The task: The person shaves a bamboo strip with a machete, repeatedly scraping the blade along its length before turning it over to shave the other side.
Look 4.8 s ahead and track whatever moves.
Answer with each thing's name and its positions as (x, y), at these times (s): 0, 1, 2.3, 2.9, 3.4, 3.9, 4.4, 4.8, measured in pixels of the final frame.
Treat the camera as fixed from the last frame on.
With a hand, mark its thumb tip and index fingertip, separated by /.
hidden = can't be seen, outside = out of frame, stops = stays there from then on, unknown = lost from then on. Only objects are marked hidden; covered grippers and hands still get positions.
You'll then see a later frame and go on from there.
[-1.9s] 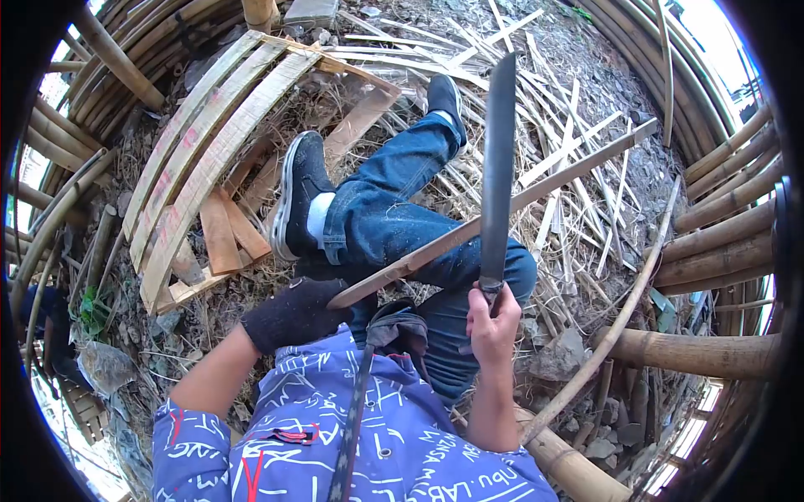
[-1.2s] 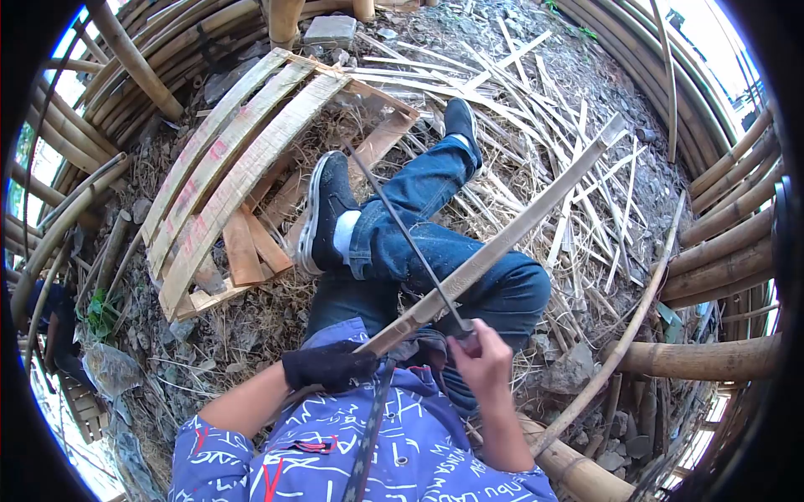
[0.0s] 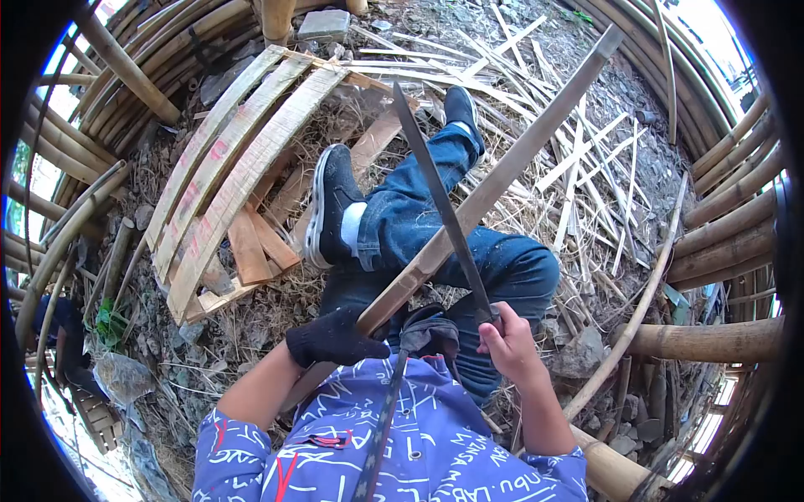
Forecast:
steel machete: (447, 211) (409, 247) (517, 185) (485, 202) (472, 227) (525, 240) (525, 231) (576, 223)
long flat bamboo strip: (467, 217) (509, 233) (487, 223) (507, 217) (545, 236) (574, 268) (574, 264) (572, 261)
left hand: (388, 352)/(376, 336) (413, 359)/(401, 342) (399, 358)/(388, 346) (395, 319)/(390, 316) (434, 328)/(437, 313) (467, 335)/(475, 322) (478, 322)/(468, 323) (472, 321)/(464, 324)
right hand: (474, 323)/(483, 317) (498, 312)/(525, 295) (537, 274)/(554, 283) (505, 283)/(519, 292) (511, 308)/(530, 315) (551, 314)/(564, 322) (554, 303)/(565, 315) (580, 289)/(582, 307)

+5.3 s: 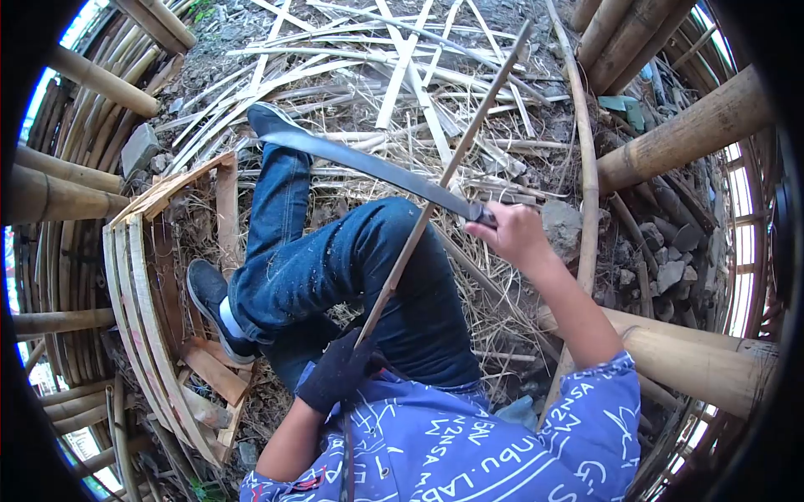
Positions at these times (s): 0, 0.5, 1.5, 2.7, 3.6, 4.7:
steel machete: (383, 171) (406, 148) (450, 82) (485, 60) (518, 59) (419, 133)
long flat bamboo strip: (443, 183) (438, 194) (438, 188) (438, 194) (441, 204) (327, 178)
left hand: (371, 338)/(373, 347) (361, 352)/(375, 355) (352, 360)/(359, 362) (348, 376)/(350, 379) (333, 393)/(341, 391) (282, 353)/(293, 347)
right hand: (468, 218)/(496, 217) (476, 192)/(503, 195) (496, 146)/(516, 160) (509, 120)/(526, 136) (537, 103)/(558, 118) (455, 241)/(464, 267)

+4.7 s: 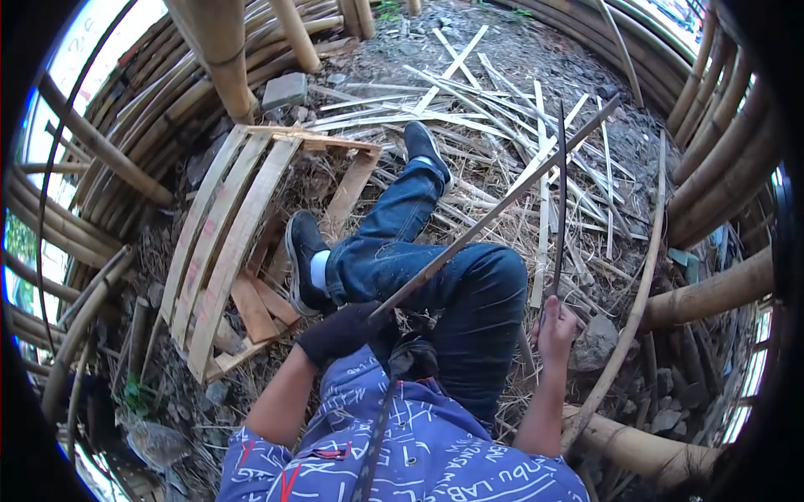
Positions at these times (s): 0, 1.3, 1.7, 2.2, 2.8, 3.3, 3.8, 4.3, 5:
steel machete: (562, 213) (501, 229) (461, 236) (453, 280) (415, 265) (394, 271) (438, 255) (465, 248) (434, 260)
long flat bamboo strip: (498, 210) (434, 274) (442, 266) (501, 270) (514, 262) (508, 265) stops
left hand: (387, 312)/(388, 316) (325, 297)/(322, 276) (309, 299)/(311, 291) (365, 321)/(361, 319) (399, 334)/(393, 334) (402, 339)/(395, 336) (400, 336)/(390, 339) (400, 336)/(389, 341) (374, 325)/(369, 321)
right hand: (554, 291)/(545, 316) (494, 316)/(506, 330) (465, 322)/(473, 333) (458, 324)/(465, 342) (444, 342)/(455, 353) (442, 341)/(461, 347) (465, 329)/(483, 336) (480, 318)/(495, 331) (462, 336)/(476, 352)

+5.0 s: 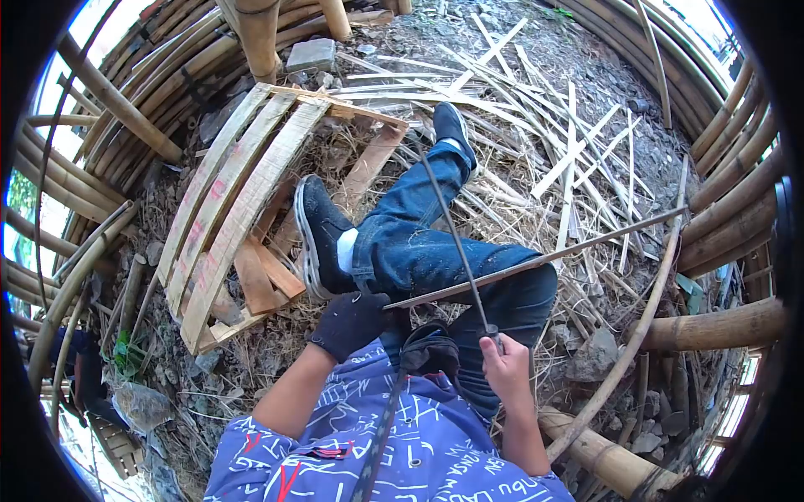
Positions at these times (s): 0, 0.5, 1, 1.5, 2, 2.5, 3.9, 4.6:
steel machete: (461, 251) (462, 252) (464, 234) (432, 251) (437, 248) (424, 255) (502, 274) (510, 250)
long flat bamboo strip: (534, 262) (520, 269) (531, 262) (523, 229) (519, 191) (504, 187) (561, 261) (560, 259)
left hand: (389, 313)/(383, 307) (372, 304)/(366, 296) (385, 313)/(378, 312) (403, 317)/(392, 326) (398, 304)/(384, 327) (404, 313)/(390, 328) (452, 341)/(437, 336) (456, 345)/(445, 348)
right hand: (480, 335)/(490, 353) (480, 334)/(487, 354) (482, 332)/(487, 352) (457, 340)/(464, 359) (460, 344)/(461, 361) (440, 349)/(442, 369) (518, 353)/(533, 351) (534, 326)/(550, 335)

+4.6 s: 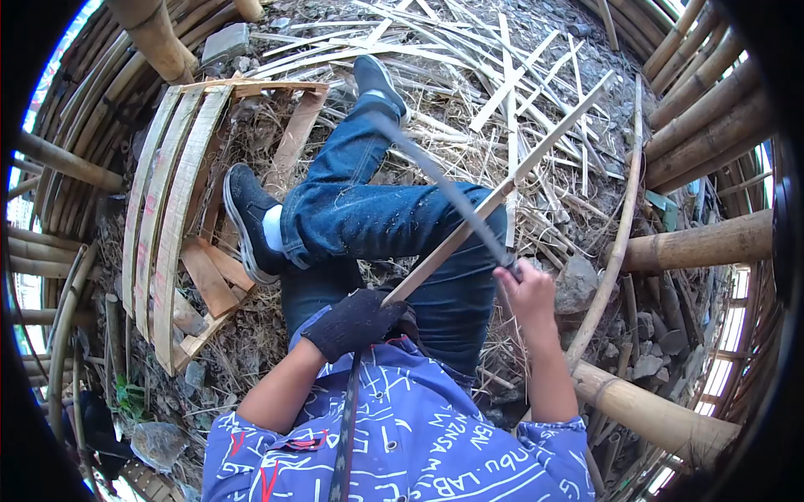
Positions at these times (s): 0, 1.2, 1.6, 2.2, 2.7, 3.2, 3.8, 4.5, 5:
steel machete: (448, 190) (466, 172) (465, 165) (513, 145) (454, 168) (457, 160) (479, 152) (503, 144) (472, 154)
long flat bamboo strip: (504, 190) (489, 196) (492, 193) (493, 188) (484, 185) (478, 189) (478, 193) (480, 196) (470, 200)
left hand: (404, 305)/(396, 310) (373, 318)/(364, 322) (374, 317)/(363, 325) (370, 319)/(358, 327) (367, 313)/(355, 324) (371, 317)/(359, 327) (377, 325)/(364, 335) (359, 325)/(358, 320) (342, 329)/(337, 319)
right hand: (492, 268)/(514, 274) (510, 238)/(535, 249) (504, 239)/(530, 246) (525, 214)/(542, 232) (497, 232)/(523, 243) (498, 226)/(516, 236) (502, 218)/(527, 232) (517, 204)/(534, 224) (524, 204)/(548, 222)

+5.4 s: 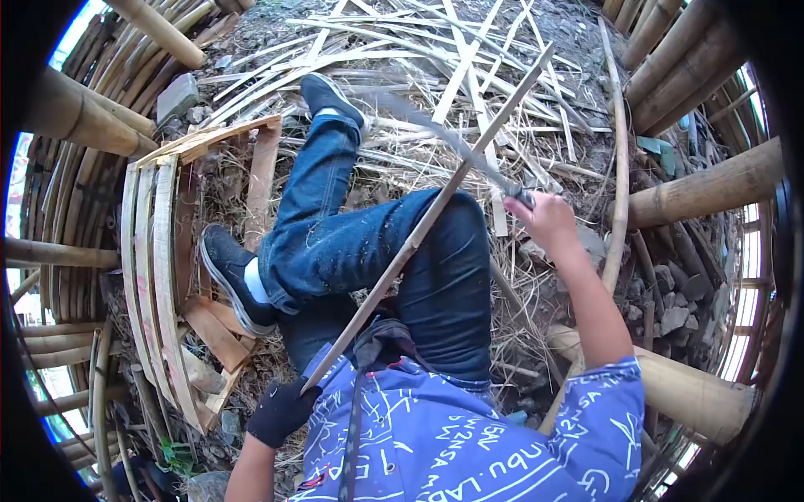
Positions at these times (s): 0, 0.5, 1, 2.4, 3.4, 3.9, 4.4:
steel machete: (457, 146) (449, 154) (443, 138) (345, 206) (350, 198) (437, 165) (493, 155)
long flat bamboo strip: (430, 218) (419, 223) (408, 220) (333, 218) (333, 218) (333, 218) (352, 209)
left hand: (316, 389)/(309, 387) (308, 409)/(297, 401) (273, 391)/(256, 374) (394, 288)/(400, 276) (418, 289)/(411, 268) (290, 272)/(272, 250) (238, 308)/(233, 310)
right hand: (506, 199)/(530, 210) (507, 194)/(534, 210) (491, 195)/(522, 208) outside (425, 333)/(426, 283) (464, 308)/(457, 246) (491, 313)/(495, 248)

